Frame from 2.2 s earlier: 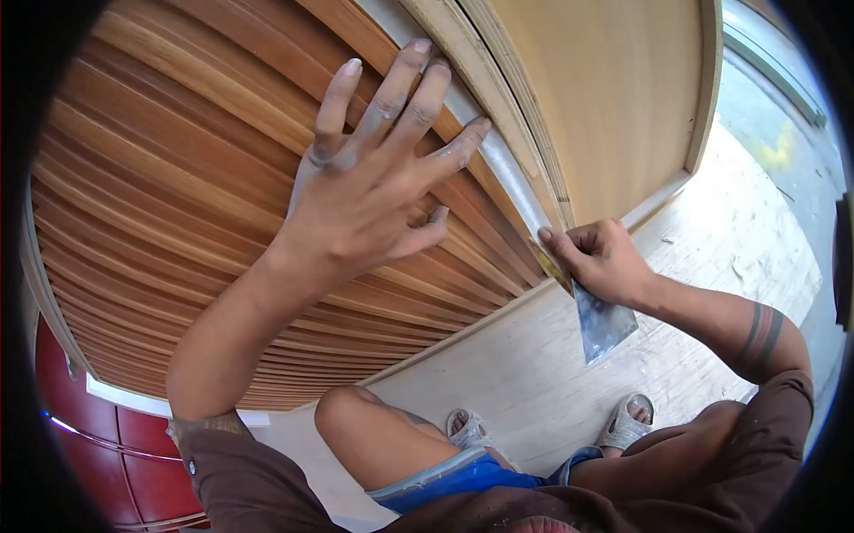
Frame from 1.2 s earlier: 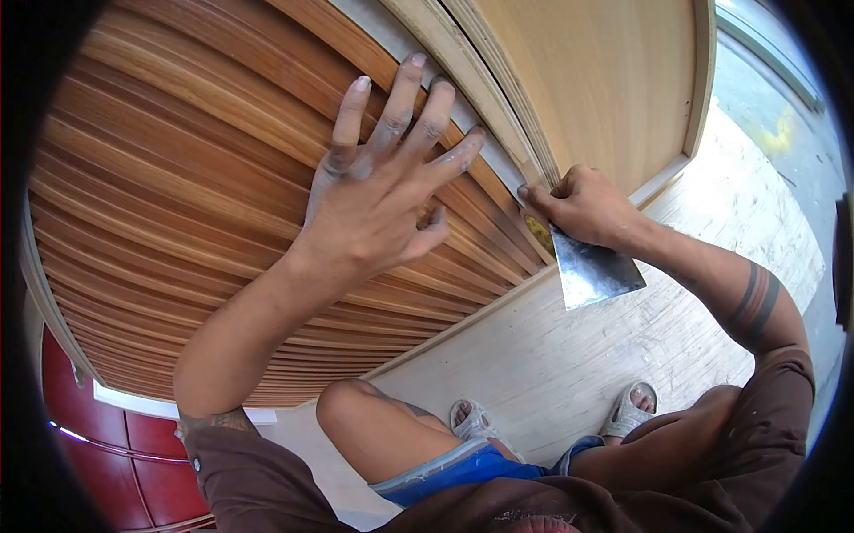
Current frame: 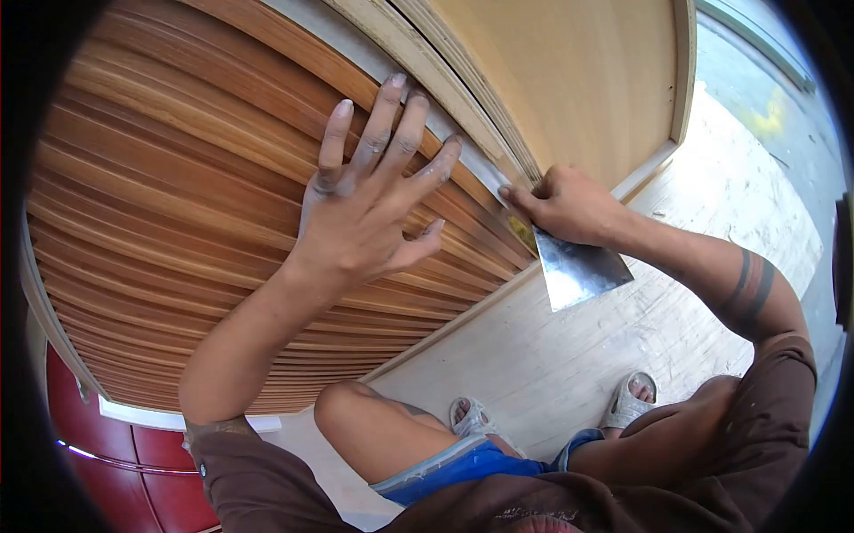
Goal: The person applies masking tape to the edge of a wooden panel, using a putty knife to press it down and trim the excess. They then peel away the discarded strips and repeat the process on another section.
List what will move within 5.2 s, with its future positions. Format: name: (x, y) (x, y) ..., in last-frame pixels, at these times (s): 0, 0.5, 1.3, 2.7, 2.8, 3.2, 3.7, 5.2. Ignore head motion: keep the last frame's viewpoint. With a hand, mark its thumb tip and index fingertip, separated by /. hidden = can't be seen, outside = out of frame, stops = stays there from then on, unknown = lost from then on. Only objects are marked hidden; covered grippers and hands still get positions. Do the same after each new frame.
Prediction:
metal putty knife: (579, 269) (590, 297) (584, 270) (589, 272) (591, 272) (582, 259) (575, 259) (599, 298)
roll of masking tape: (523, 228) (535, 255) (529, 242) (533, 246) (534, 246) (529, 237) (521, 232) (543, 256)
left hand: (439, 220)/(454, 147) (433, 219)/(466, 150) (425, 216)/(461, 146) (412, 194)/(425, 110) (415, 197)/(437, 119) (417, 203)/(447, 132) (435, 217)/(460, 160) (458, 235)/(494, 180)
right hand: (505, 187)/(552, 222) (520, 210)/(562, 248) (502, 192)/(550, 229) (503, 196)/(557, 234) (505, 196)/(560, 232) (500, 184)/(548, 216) (496, 186)/(543, 216) (539, 231)/(540, 261)

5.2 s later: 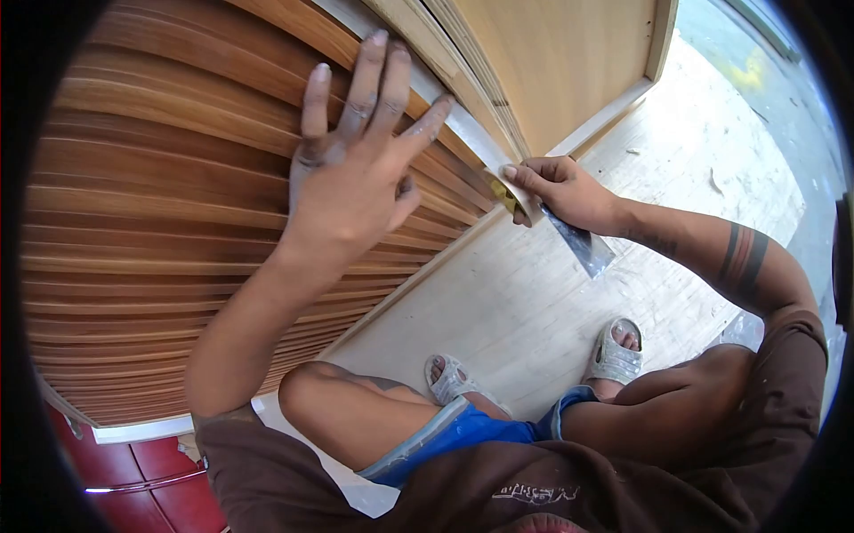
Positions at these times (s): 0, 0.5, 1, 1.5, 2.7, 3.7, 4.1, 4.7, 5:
metal putty knife: (582, 243) (550, 240) (544, 231) (542, 230) (556, 248) (560, 247) (554, 235) stops
roll of masking tape: (512, 196) (500, 180) (496, 176) (494, 173) (502, 181) (511, 192) (503, 181) stops
left hand: (408, 177)/(448, 106) (428, 192)/(462, 123) (431, 188)/(458, 131) (429, 182)/(457, 129) (433, 186)/(470, 132) (430, 183)/(462, 129) (433, 183)/(455, 129) stops
right hand: (505, 166)/(508, 201) (493, 154)/(520, 187) (489, 145)/(521, 172) (490, 148)/(521, 169) (500, 160)/(533, 187) (505, 158)/(535, 190) (497, 152)/(530, 179) (496, 148)/(527, 171) (495, 146)/(526, 167)

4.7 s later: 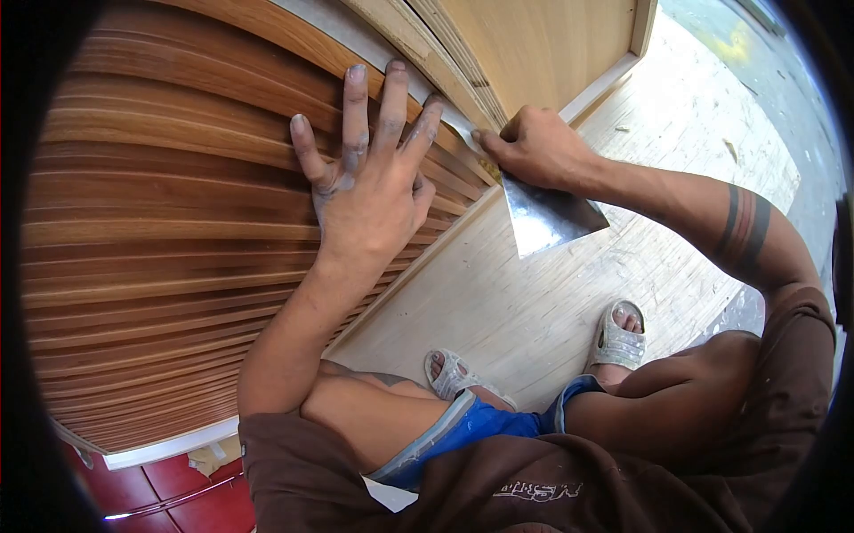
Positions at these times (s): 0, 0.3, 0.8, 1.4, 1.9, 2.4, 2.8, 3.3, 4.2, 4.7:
left hand: (415, 177)/(432, 118) (416, 175)/(432, 116) (391, 132)/(392, 74) (405, 133)/(398, 86) (390, 129)/(387, 73) (424, 161)/(427, 111) (438, 168)/(445, 125) (439, 172)/(451, 131) stops

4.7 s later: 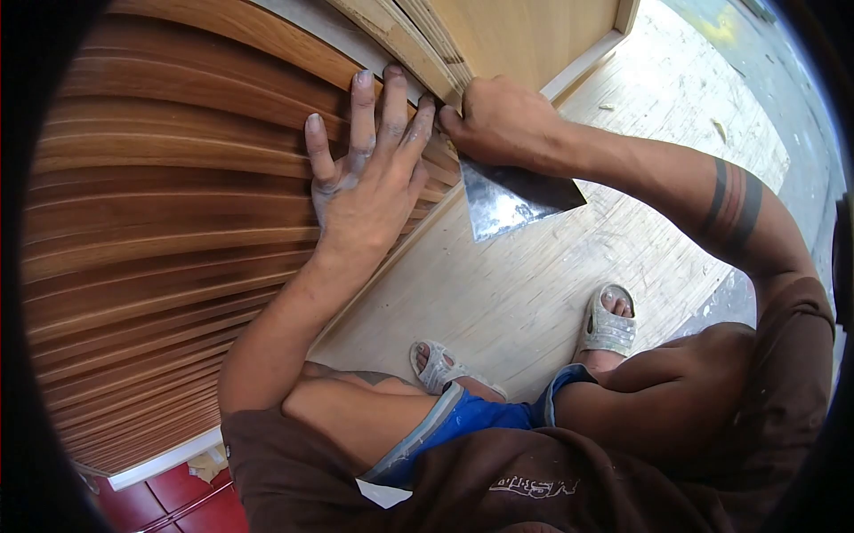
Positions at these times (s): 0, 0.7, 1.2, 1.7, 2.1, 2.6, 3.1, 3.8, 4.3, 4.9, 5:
metal putty knife: (514, 197) (566, 244) (533, 212) (531, 214) (520, 210) (516, 209) (525, 212) (540, 206) (523, 206) stops
roll of masking tape: (454, 143) (510, 188) (486, 165) hidden hidden hidden hidden (498, 189) (487, 179) (483, 175) (482, 172)
left hand: (414, 158)/(418, 114) (411, 154)/(427, 108) (410, 158)/(429, 110) (413, 159)/(431, 109) (414, 158)/(430, 110) (438, 168)/(450, 125) (447, 171)/(456, 136) (448, 169)/(461, 131) (450, 180)/(470, 139) stops
right hand: (445, 106)/(483, 120) (492, 161)/(513, 195) (477, 142)/(510, 159) (475, 141)/(510, 160) (468, 131)/(501, 153) (471, 136)/(496, 151) (473, 141)/(498, 155) (480, 161)/(508, 172) (473, 153)/(504, 162) stops

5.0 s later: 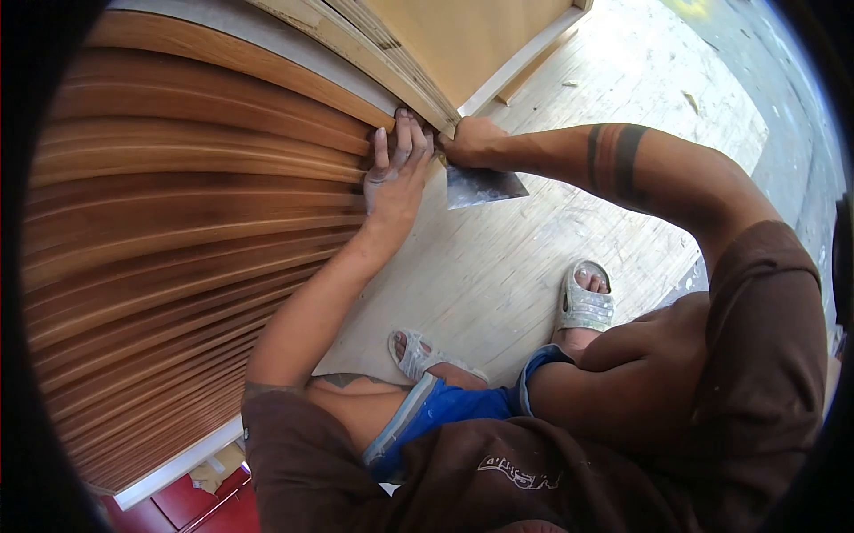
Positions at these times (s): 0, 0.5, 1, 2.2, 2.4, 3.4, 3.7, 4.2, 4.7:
metal putty knife: (480, 185) (483, 188) (494, 192) (490, 182) (489, 181) (494, 184) (507, 192) (537, 167) (509, 165)
roll of masking tape: (442, 156) (445, 164) (450, 167) (454, 168) (453, 167) (456, 162) (460, 162) stops
left hand: (414, 164)/(425, 128) (416, 166)/(429, 132) (414, 158)/(427, 128) (421, 171)/(436, 133) (421, 171)/(436, 134) (419, 171)/(439, 132) (420, 174)/(438, 133) (432, 185)/(437, 148) (483, 187)/(462, 186)
right hand: (434, 137)/(462, 138) (435, 134)/(463, 139) (435, 142)/(461, 151) (437, 142)/(469, 155) (438, 141)/(467, 155) (445, 150)/(462, 159) (462, 142)/(483, 156) (479, 132)/(521, 149) (509, 147)/(511, 152)

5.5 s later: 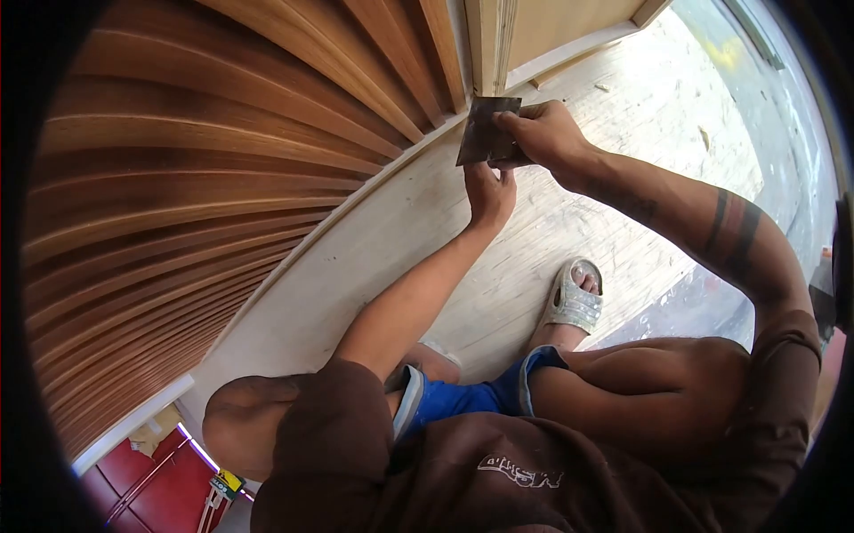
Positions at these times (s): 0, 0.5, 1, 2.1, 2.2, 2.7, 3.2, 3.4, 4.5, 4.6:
metal putty knife: (488, 132) (483, 132) (472, 131) (466, 130) (466, 130) (467, 131) (464, 128) (467, 128) (527, 94) (521, 91)
roll of masking tape: (488, 165) (493, 166) (491, 161) (489, 159) (491, 159) (490, 159) (489, 155) (488, 154) (489, 131) (490, 133)
left hand: (506, 149)/(495, 131) (511, 160)/(504, 149) (517, 155)/(503, 146) (516, 157)/(504, 142) (517, 159)/(503, 142) (520, 161)/(504, 138) (513, 151)/(500, 137) (514, 148)/(506, 141) (499, 136)/(506, 138) (499, 136)/(506, 139)
right hand: (497, 118)/(500, 135) (482, 115)/(498, 126) (475, 111)/(485, 125) (468, 107)/(476, 121) (472, 109)/(479, 124) (477, 112)/(482, 131) (464, 103)/(473, 117) (470, 102)/(474, 115) (539, 99)/(527, 86) (533, 96)/(521, 85)

